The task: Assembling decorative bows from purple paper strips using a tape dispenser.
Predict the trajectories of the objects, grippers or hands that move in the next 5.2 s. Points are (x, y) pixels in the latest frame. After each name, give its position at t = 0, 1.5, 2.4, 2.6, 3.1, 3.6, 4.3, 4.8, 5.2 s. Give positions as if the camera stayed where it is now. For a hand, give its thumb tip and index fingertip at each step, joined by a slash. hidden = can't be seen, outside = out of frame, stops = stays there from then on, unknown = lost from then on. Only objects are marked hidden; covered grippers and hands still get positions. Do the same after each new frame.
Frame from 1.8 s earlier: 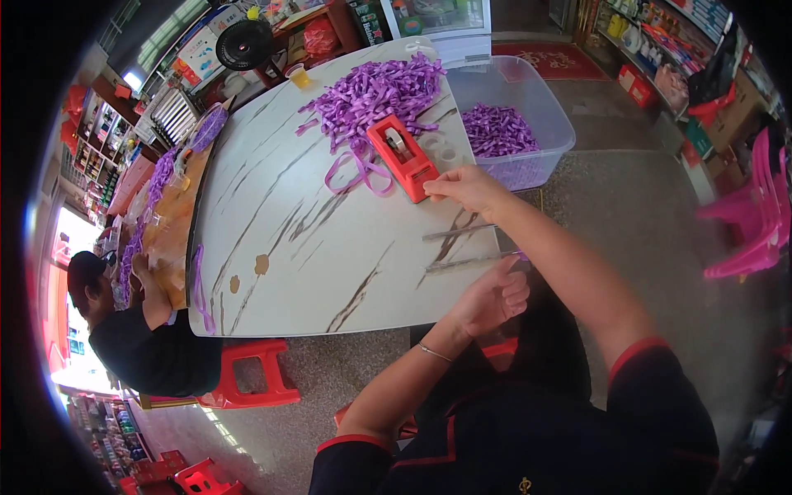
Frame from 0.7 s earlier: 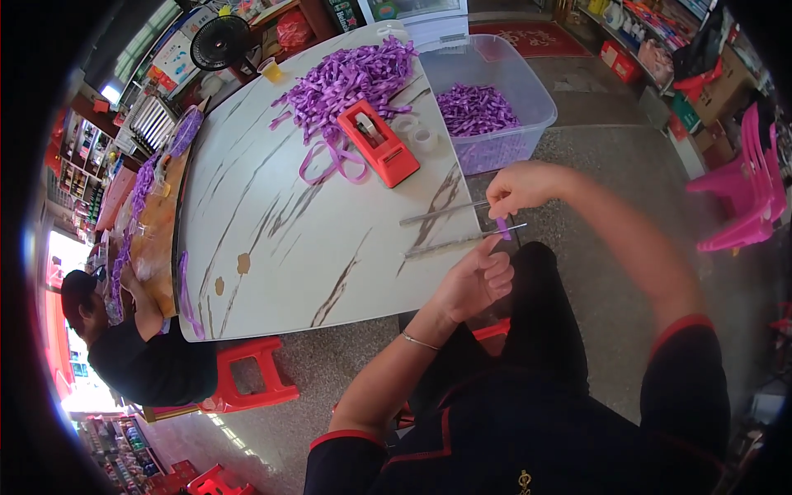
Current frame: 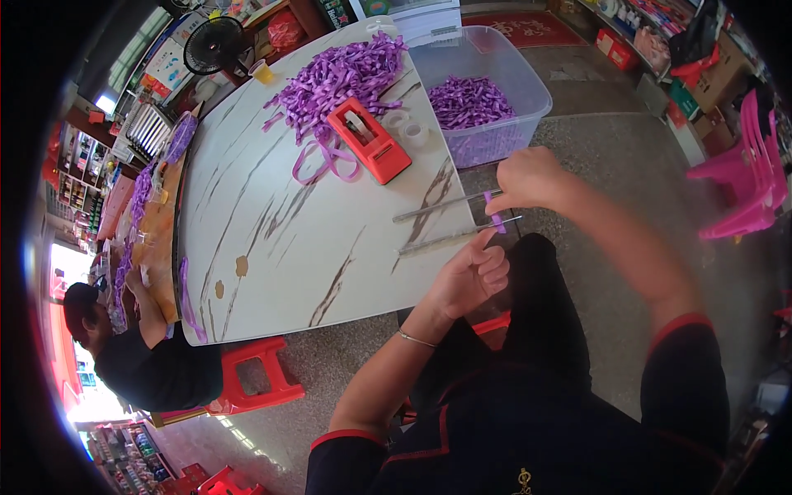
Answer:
purple ribbon strip: (495, 213) (493, 214) (491, 215) (491, 215) (492, 215) (495, 212) (488, 218) (493, 214) (538, 206)
left hand: (488, 252)/(502, 228) (484, 252)/(498, 231) (485, 253)/(502, 231) (485, 253)/(503, 230) (485, 259)/(505, 228) (487, 258)/(505, 229) (483, 260)/(502, 230) (485, 247)/(498, 232) (499, 249)/(519, 241)
right hand: (501, 208)/(517, 195) (496, 205)/(494, 214) (485, 217)/(479, 223) (480, 219)/(474, 225) (497, 202)/(488, 222) (496, 212)/(507, 209) (472, 224)/(460, 227) (494, 198)/(471, 206) (527, 187)/(516, 199)

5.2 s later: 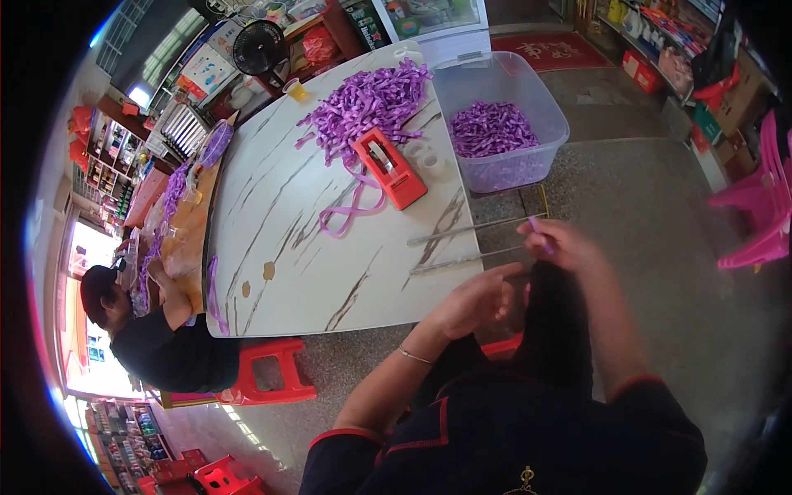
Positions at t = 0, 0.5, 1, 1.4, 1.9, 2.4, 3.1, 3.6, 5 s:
purple ribbon strip: (541, 235) (509, 250) (451, 252) hidden hidden hidden hidden hidden hidden
purple ribbon strip: (351, 207) (351, 207) (351, 207) (351, 207) (357, 205) (393, 289) (531, 271) (544, 266) (564, 245)
left hand: (497, 275)/(519, 269) (493, 253)/(496, 242) (438, 260)/(438, 252) (313, 126)/(304, 124) (349, 199)/(344, 198) (376, 288)/(371, 284) (462, 297)/(480, 256) (464, 317)/(481, 287) (544, 240)/(550, 248)
right hand: (532, 217)/(520, 229) (520, 251)/(504, 231) (468, 261)/(463, 240) (433, 306)/(422, 290) (434, 304)/(424, 291) (441, 287)/(428, 239) (582, 260)/(581, 239) (607, 226)/(616, 213) (586, 251)/(585, 239)

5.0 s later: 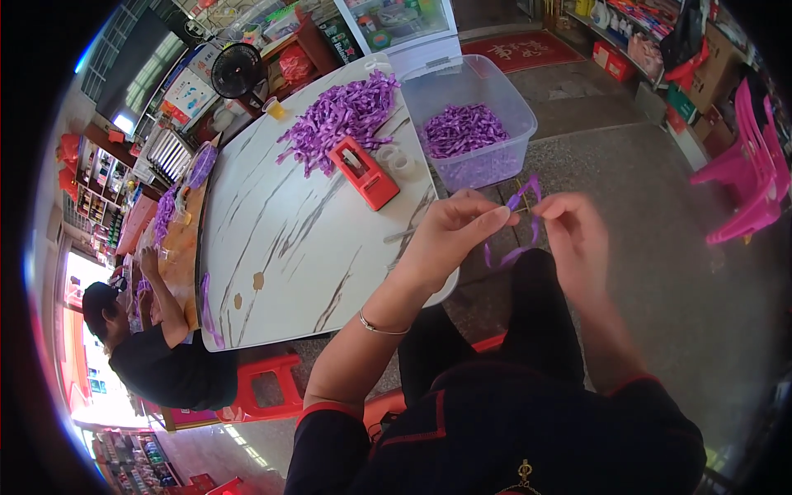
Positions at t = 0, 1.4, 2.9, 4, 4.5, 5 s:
purple ribbon strip: (522, 217) (486, 241) (472, 278) (477, 278) (521, 237) (466, 221)
left hand: (503, 215)/(512, 224) (394, 225)/(401, 241) (460, 280)/(459, 292) (466, 287)/(472, 289) (449, 219)/(449, 208) (459, 208)/(458, 206)
right hand: (549, 224)/(545, 211) (564, 268)/(562, 257) (485, 280)/(486, 273) (494, 277)/(495, 290) (527, 213)/(523, 223) (477, 231)/(473, 236)

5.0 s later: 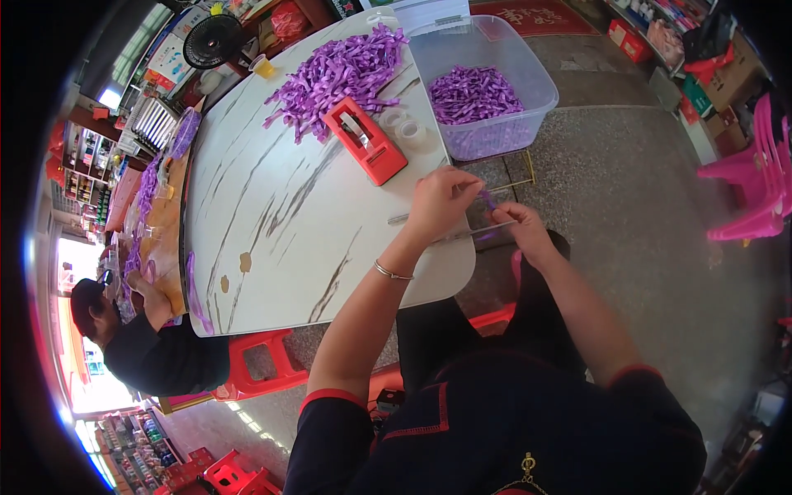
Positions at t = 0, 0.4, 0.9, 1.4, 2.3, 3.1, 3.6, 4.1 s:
purple ribbon strip: (488, 207) (487, 210) (500, 269) (507, 290) (514, 297) (534, 276) (510, 285) (507, 286)
right hand: (494, 213)/(489, 219) (493, 220)/(483, 221) (516, 345)/(511, 343) (527, 389)/(521, 386) (537, 397)/(527, 391) (599, 348)/(600, 345) (529, 373)/(524, 384) (524, 371)/(517, 381)

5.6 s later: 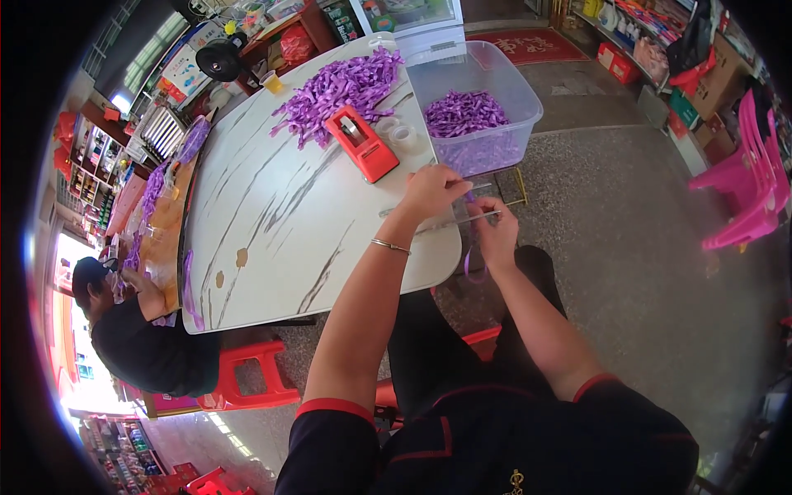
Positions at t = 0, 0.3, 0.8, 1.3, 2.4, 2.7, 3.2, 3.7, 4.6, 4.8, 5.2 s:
purple ribbon strip: (473, 235) (472, 219) (473, 236) (486, 268) (516, 250) (460, 134) (467, 195) (484, 247) (470, 201) (475, 212) (472, 215)
right hand: (471, 209)/(476, 204) (475, 207)/(473, 201) (483, 220)/(474, 223) (509, 333)/(502, 336) (561, 326)/(549, 307) (450, 55)/(432, 66) (456, 157)/(453, 165) (506, 298)/(498, 303) (464, 170)/(459, 182) (469, 197)/(466, 205) (477, 230)/(477, 232)

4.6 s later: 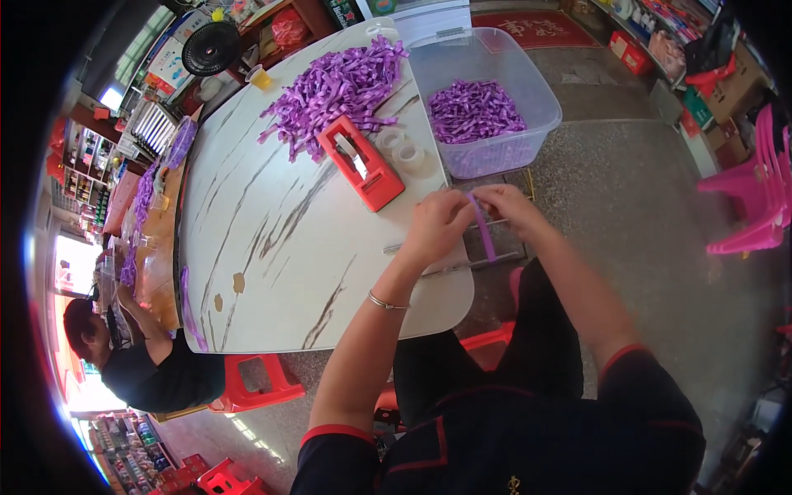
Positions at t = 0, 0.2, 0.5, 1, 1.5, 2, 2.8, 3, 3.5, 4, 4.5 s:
purple ribbon strip: (483, 229) (487, 240) (485, 244) (485, 240) (485, 242) (486, 248) (487, 249) (489, 256) (491, 259) (493, 256) (491, 249)
left hand: (471, 208)/(465, 209) (477, 217)/(471, 214) (479, 222)/(470, 219) (468, 226)/(467, 222) (479, 280)/(493, 269) (475, 287)/(491, 266) stops
right hand: (476, 190)/(471, 203) (481, 219)/(477, 227) (489, 260)/(489, 260) (488, 261)/(486, 259) (489, 264)/(485, 261) (508, 232)/(505, 241) (367, 154)/(373, 158) (379, 188)/(386, 193) (409, 189)/(420, 183) (486, 241)/(497, 237) (494, 237)/(502, 229)

